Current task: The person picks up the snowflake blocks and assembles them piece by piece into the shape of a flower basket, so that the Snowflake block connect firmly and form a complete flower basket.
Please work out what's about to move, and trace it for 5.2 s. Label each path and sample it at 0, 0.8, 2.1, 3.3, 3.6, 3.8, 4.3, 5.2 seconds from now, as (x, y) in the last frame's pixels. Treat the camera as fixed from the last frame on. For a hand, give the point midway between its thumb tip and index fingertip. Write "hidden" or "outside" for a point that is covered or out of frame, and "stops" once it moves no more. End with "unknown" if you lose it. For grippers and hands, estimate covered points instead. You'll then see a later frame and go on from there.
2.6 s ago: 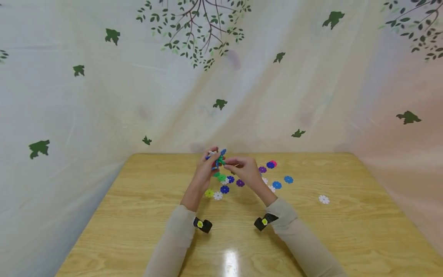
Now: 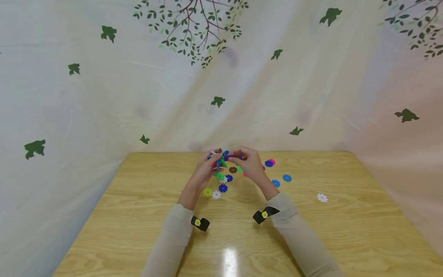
right hand: (230, 156) (235, 154) (232, 153) (233, 154) (253, 164) (266, 176) (274, 185) (278, 183)

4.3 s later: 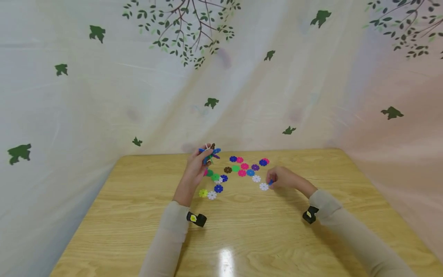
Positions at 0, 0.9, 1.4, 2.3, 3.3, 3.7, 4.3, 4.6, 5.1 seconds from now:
light blue snowflake block: (271, 183) (274, 179) (254, 167) (229, 150) (226, 150) (228, 152) (226, 151) (226, 153) (225, 149)
left hand: (213, 147) (214, 149) (218, 151) (221, 152) (220, 152) (222, 154) (221, 154) (220, 157) (219, 149)
right hand: (269, 185) (273, 182) (253, 167) (229, 147) stops

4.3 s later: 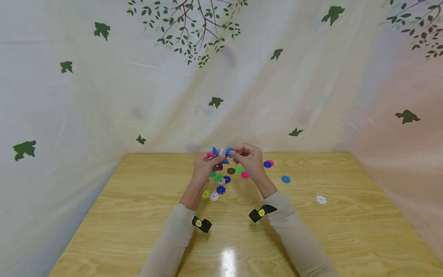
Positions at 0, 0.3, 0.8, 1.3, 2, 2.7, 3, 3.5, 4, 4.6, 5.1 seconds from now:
light blue snowflake block: (229, 152) (230, 154) (228, 150) (225, 152) (227, 155) (231, 160) (232, 160) (231, 162) (233, 162) (221, 160) (215, 161)
white snowflake block: (267, 190) (267, 190) (267, 190) (267, 190) (265, 188) (238, 148) (230, 148) (228, 152) (228, 152) (225, 152) (221, 155)
left hand: (224, 155) (223, 158) (222, 150) (219, 149) (221, 150) (226, 155) (225, 155) (225, 157) (226, 157) (214, 147) (215, 144)
right hand: (231, 152) (231, 152) (231, 149) (250, 168) (267, 188) (240, 145) (233, 146) (230, 148) (229, 149) (227, 152) (223, 159)

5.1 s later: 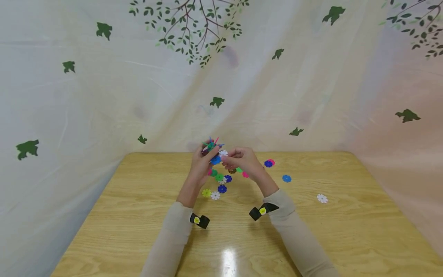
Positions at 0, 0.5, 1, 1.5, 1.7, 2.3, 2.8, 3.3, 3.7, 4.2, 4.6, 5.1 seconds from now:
white snowflake block: (223, 154) (223, 158) (225, 160) (225, 162) (226, 163) (224, 162) (226, 161) (226, 161) (223, 159) (215, 160) (215, 162) (217, 166)
white snowflake block: (261, 180) (261, 180) (259, 180) (258, 183) (249, 167) (230, 150) (228, 150) (229, 149) (227, 149) (221, 153) (222, 155) (225, 162)
right hand: (224, 158) (250, 168) (261, 180) (258, 181) (250, 164) (233, 147) (231, 148) (231, 149) (229, 150) (225, 153) (237, 152) (275, 166)

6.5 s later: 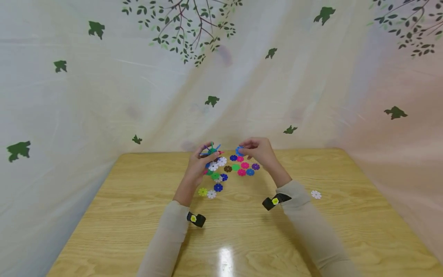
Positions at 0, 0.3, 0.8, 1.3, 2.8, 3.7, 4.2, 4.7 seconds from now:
light blue snowflake block: (239, 151) (228, 150) (225, 151) (225, 152) (224, 154) (218, 157) stops
white snowflake block: (316, 195) (316, 195) (316, 195) (316, 195) (316, 195) (316, 195) (312, 196) (280, 183)
right hand: (239, 148) (228, 147) (226, 147) (226, 149) (225, 152) (306, 190) (313, 198) (281, 180)

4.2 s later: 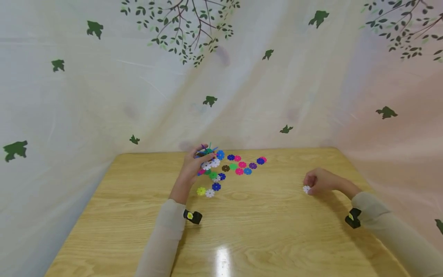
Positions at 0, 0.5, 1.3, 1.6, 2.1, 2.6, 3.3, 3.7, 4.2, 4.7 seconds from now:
multicolored snowflake block assembly: (210, 157) (211, 157) (211, 158) (211, 158) (212, 158) (211, 157) (210, 152) (203, 150) (196, 149) (199, 151)
light blue snowflake block: (220, 155) (221, 155) (223, 158) (222, 157) (223, 157) (222, 157) (220, 156) (208, 160) (200, 157) (203, 161)
white snowflake block: (307, 189) (277, 177) (225, 143) (223, 145) (221, 146) (220, 147) (221, 146) (214, 151) (206, 151) (210, 154)
left hand: (212, 150) (213, 150) (215, 151) (214, 151) (214, 150) (214, 150) (208, 145) (205, 142) (199, 142) (202, 144)
right hand: (307, 190) (277, 175) (227, 141) (224, 143) (223, 144) (221, 146) (222, 147) (215, 155) (235, 159) (247, 170)

